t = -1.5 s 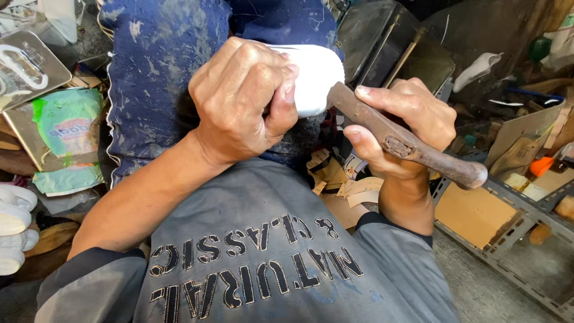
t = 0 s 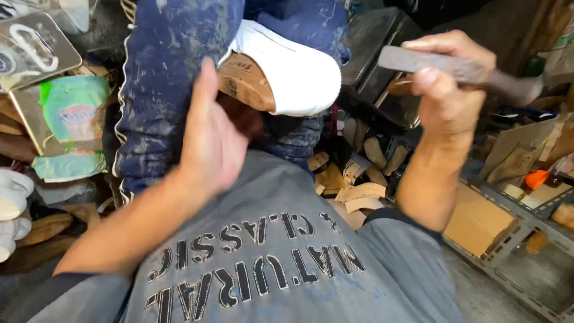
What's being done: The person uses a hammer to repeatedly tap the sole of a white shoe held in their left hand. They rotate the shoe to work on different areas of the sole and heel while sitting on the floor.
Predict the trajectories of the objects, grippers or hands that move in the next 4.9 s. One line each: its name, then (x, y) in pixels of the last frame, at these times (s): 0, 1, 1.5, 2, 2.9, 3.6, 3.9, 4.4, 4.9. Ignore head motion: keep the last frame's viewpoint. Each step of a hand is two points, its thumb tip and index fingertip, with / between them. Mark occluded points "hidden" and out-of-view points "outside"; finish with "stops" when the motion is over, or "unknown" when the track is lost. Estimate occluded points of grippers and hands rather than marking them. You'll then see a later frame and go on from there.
white shoe on a wooden last: (280, 74) (271, 63) (266, 59) (268, 56) (267, 51) (270, 50) (271, 48) stops
rusty cobbler's hammer: (457, 72) (369, 117) (350, 121) (358, 110) (355, 103) (363, 98) (357, 101) (370, 74) (355, 88)
left hand: (206, 69)/(250, 60) (256, 39)/(247, 39) (255, 41)/(245, 21) (260, 49)/(252, 12) (261, 54)/(251, 13) (246, 48)/(259, 20) (247, 48)/(259, 21) (259, 53)/(262, 24) (259, 56)/(263, 27)
right hand: (422, 74)/(411, 48) (318, 109)/(320, 93) (312, 114)/(317, 92) (320, 105)/(322, 83) (317, 100)/(319, 75) (326, 91)/(331, 66) (320, 93)/(326, 69) (316, 73)/(316, 59) (317, 81)/(324, 56)

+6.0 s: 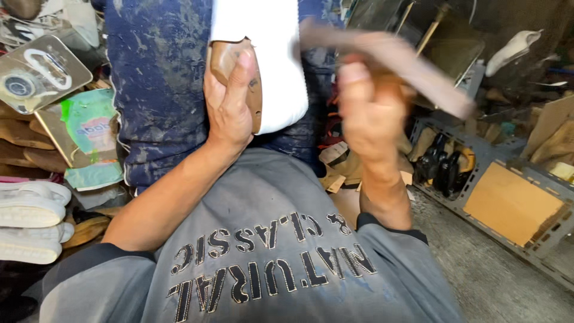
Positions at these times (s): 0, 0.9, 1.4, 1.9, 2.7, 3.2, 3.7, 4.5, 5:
white shoe on a wooden last: (260, 56) (256, 53) (250, 43) (242, 130) (235, 140) (236, 118) (253, 59) stops
rusty cobbler's hammer: (386, 61) (344, 117) (361, 76) (412, 171) (344, 222) (321, 129) (379, 138) (339, 131) (337, 118)
left hand: (242, 57)/(237, 28) (224, 37)/outside (206, 41)/(240, 21) (206, 133)/(215, 81) (212, 151)/(209, 106) (196, 142)/(198, 88) (240, 68)/(190, 13) (255, 84)/(204, 32) (231, 75)/(193, 1)
right hand: (350, 76)/(350, 68) (324, 119)/(319, 95) (318, 87)/(313, 71) (397, 193)/(363, 192) (293, 214)/(312, 224) (306, 157)/(304, 158) (365, 154)/(363, 104) (287, 127)/(290, 103) (325, 114)/(314, 134)

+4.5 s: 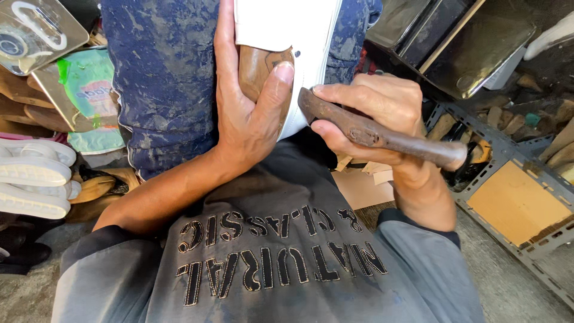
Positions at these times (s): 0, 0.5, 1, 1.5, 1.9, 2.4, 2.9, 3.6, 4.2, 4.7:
white shoe on a wooden last: (283, 49) (286, 50) hidden (302, 153) (282, 135) (299, 124) (298, 115) (298, 103) (298, 111) (300, 106)
rusty cobbler's hammer: (372, 135) (367, 114) (338, 143) stops
left hand: (283, 74)/(226, 4) (260, 70)/outside unknown
right hand: (314, 125)/(319, 96) (355, 109)/(338, 127) (366, 204)/(401, 219) (331, 215)/(324, 207) (309, 213)/(309, 203) (296, 181)/(308, 190) (299, 174)/(311, 183) (300, 172)/(313, 181) (304, 161)/(316, 169) (333, 144)/(340, 143)

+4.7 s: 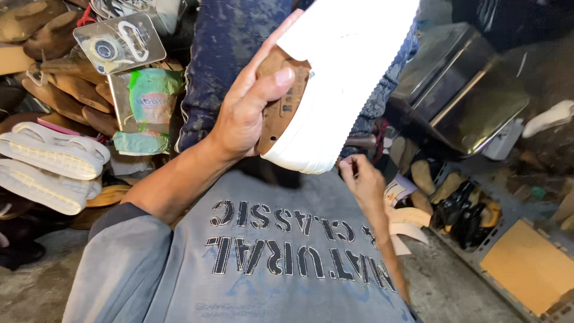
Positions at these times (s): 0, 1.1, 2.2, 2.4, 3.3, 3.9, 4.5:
white shoe on a wooden last: (332, 76) (314, 103) (315, 100) (313, 101) (314, 94) (314, 90) (315, 83)
rusty cobbler's hammer: (357, 144) (382, 167) (386, 146) (387, 151) (389, 140) (396, 125) (408, 102)
left hand: (287, 77)/(298, 18) (310, 126)/(284, 66) (311, 122)/(285, 67) (308, 122)/(283, 68) (303, 123)/(283, 71) (300, 122)/(282, 69) (299, 116)/(284, 63)
right hand: (343, 167)/(349, 169) (353, 152)/(368, 125) (348, 133)/(350, 114) (353, 133)/(363, 113) (350, 123)/(361, 102) (358, 112)/(366, 89) (360, 96)/(363, 75)

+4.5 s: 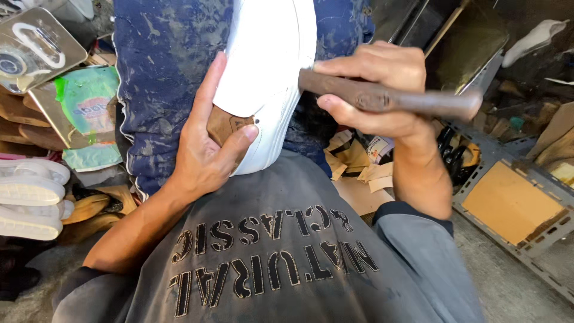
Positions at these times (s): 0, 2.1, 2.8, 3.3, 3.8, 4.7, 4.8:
white shoe on a wooden last: (265, 85) hidden hidden (257, 113) (255, 115) (263, 120) (264, 120)
rusty cobbler's hammer: (378, 97) (360, 145) (375, 124) (373, 132) (380, 130) (406, 117) (396, 122)
right hand: (321, 98)/(320, 69) (304, 131)/(310, 97) (310, 128)/(311, 89) (312, 124)/(317, 93) (310, 130)/(310, 97) (332, 119)/(338, 78) (326, 126)/(331, 78)

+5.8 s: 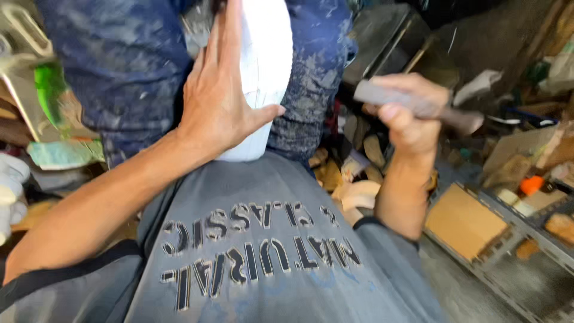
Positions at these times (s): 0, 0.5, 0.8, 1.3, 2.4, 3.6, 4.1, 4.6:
white shoe on a wooden last: (256, 76) (270, 61) (285, 58) (272, 59) (262, 51) (270, 90) (265, 82) (265, 89)
rusty cobbler's hammer: (414, 106) (393, 132) (394, 132) (397, 126) (406, 136) hidden hidden hidden
left hand: (284, 111)/(233, 5) (308, 104)/(318, 7) (313, 102)/outside (303, 104)/(321, 9) (317, 98)/(335, 27) (277, 166)/(341, 89) (270, 164)/(342, 81) (274, 172)/(332, 95)
right hand: (385, 110)/(376, 86) (366, 119)/(371, 91) (361, 108)/(375, 81) (360, 101)/(369, 81) (366, 116)/(377, 86) (284, 169)/(306, 162) (329, 149)/(353, 120) (333, 153)/(340, 128)

